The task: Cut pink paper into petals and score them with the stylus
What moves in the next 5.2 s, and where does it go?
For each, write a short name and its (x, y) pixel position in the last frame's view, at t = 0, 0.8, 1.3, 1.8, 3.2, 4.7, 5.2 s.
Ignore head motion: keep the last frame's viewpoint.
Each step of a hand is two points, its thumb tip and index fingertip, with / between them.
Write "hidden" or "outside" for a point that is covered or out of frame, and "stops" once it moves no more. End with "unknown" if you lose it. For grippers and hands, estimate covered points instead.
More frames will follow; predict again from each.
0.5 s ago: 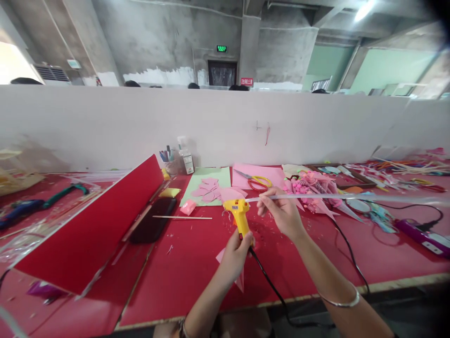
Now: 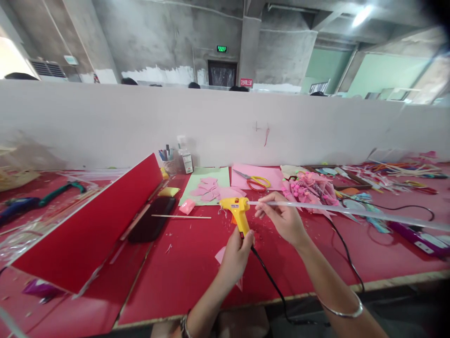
yellow hot glue gun: (237, 210) (241, 212) (243, 214) (248, 212) (256, 235) (255, 230) (256, 222)
long translucent glue stick: (345, 211) (345, 233) (342, 216) (300, 204) (281, 193) (281, 186) (286, 183)
fan-shaped pink paper piece: (226, 258) (226, 258) (226, 258) (226, 258) (223, 239) stops
left hand: (251, 231)/(251, 238) (255, 235)/(254, 239) (257, 232)/(258, 239) (267, 236)/(267, 234) (217, 258)/(229, 251) stops
right hand: (264, 204)/(262, 206) (256, 204)/(257, 207) (254, 203)/(255, 205) (253, 220)/(251, 222) (262, 249)/(267, 240) (266, 239)/(267, 235) (267, 232)/(268, 229)

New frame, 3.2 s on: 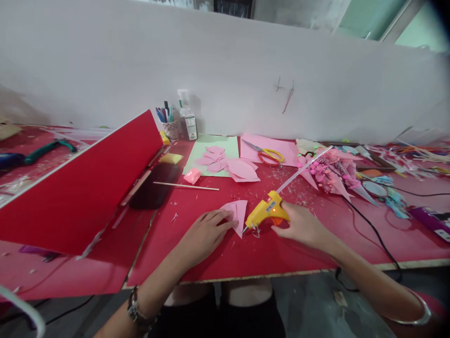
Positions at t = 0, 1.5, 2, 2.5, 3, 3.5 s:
yellow hot glue gun: (267, 210) (266, 205) (268, 197) (268, 191) (269, 188) (305, 181)
long translucent glue stick: (304, 168) (304, 160) (311, 156) (315, 153) (320, 150) (367, 176)
left hand: (224, 230)/(237, 223) (224, 231)/(236, 223) (224, 231)/(236, 224) (224, 232)/(236, 224) (224, 231)/(236, 224) (221, 230)/(231, 216)
right hand: (273, 225)/(278, 216) (278, 215)/(279, 211) (279, 208)/(280, 205) (279, 202)/(279, 197) (277, 199)/(278, 193) (307, 191)/(307, 189)

